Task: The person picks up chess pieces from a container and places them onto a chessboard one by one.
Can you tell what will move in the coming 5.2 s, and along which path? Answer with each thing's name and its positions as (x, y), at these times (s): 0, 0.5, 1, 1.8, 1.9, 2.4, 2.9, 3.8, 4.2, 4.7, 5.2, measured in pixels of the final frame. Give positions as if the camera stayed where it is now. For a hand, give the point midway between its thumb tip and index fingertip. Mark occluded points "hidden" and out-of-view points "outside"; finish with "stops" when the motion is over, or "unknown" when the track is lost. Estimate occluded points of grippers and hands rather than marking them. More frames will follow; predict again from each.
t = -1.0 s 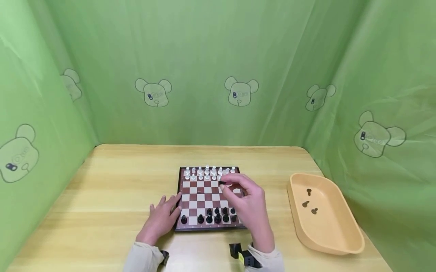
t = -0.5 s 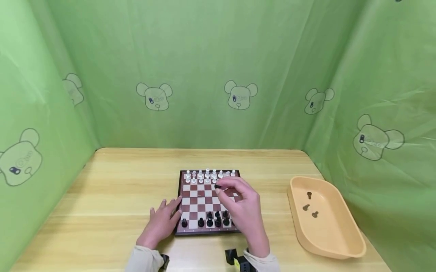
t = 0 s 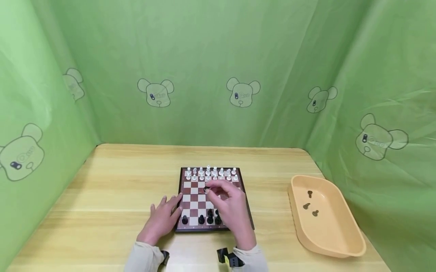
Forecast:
black chess pawn: (208, 188) (202, 199) (200, 207) (201, 210) stops
black chess pawn: (310, 193) (310, 193) (310, 193) (310, 193) (310, 193) (310, 193) (309, 192) (307, 191) (307, 191) (309, 188) (306, 171)
right hand: (217, 188) (212, 196) (209, 204) (210, 208) (210, 207) (240, 186) (301, 176) (311, 194) (311, 194) (316, 190) (313, 168)

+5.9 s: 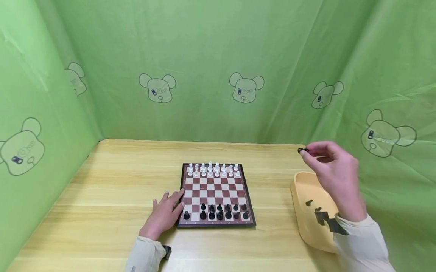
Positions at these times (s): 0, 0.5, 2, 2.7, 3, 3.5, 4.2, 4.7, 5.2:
black chess pawn: (302, 150) (297, 147) (208, 176) (195, 192) (193, 197) (195, 202) (196, 206) stops
right hand: (313, 150) (309, 150) (221, 177) (206, 190) (205, 194) (204, 200) (204, 205) (209, 198) (280, 180)

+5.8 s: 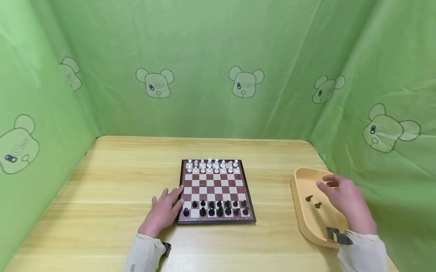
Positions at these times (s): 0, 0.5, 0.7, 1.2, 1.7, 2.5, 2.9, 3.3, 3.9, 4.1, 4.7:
black chess knight: (309, 198) (309, 198) (309, 198) (309, 198) (309, 198) (309, 197) (308, 197) (307, 190) (299, 174) (296, 171) (262, 169)
right hand: (329, 180) (322, 193) (319, 197) (319, 199) (321, 200) (310, 201) (311, 200) (311, 188) (309, 171) (306, 172) (275, 171)

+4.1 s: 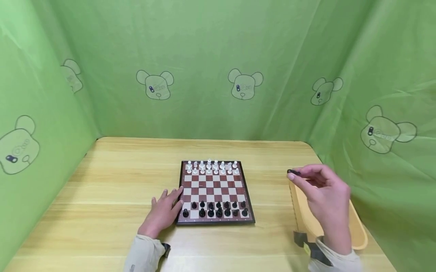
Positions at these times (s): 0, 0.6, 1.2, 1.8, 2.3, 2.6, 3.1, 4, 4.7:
black chess knight: (294, 172) (260, 170) (245, 174) (228, 178) (208, 185) (201, 190) (196, 197) (194, 209) (194, 212)
right hand: (304, 173) (273, 172) (256, 175) (238, 180) (219, 187) (212, 190) (206, 196) (204, 209) (204, 211)

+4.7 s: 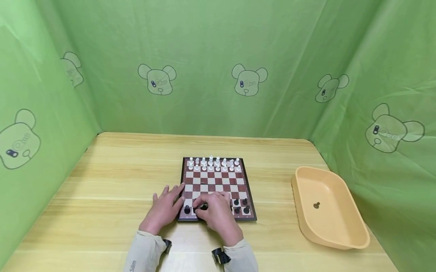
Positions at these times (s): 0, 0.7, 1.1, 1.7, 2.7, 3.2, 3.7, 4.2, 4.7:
right hand: (206, 208) (205, 207) (213, 201) (299, 178) (316, 202) unknown

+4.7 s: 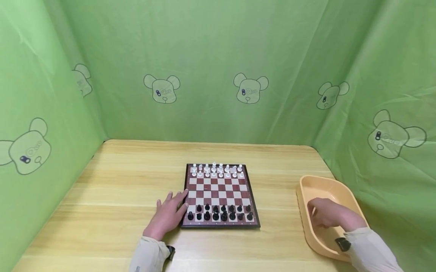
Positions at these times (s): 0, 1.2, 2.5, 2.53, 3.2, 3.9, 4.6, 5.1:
black chess pawn: hidden (322, 189) (335, 168) (335, 169) (287, 167) (243, 166) (203, 176) (191, 190)

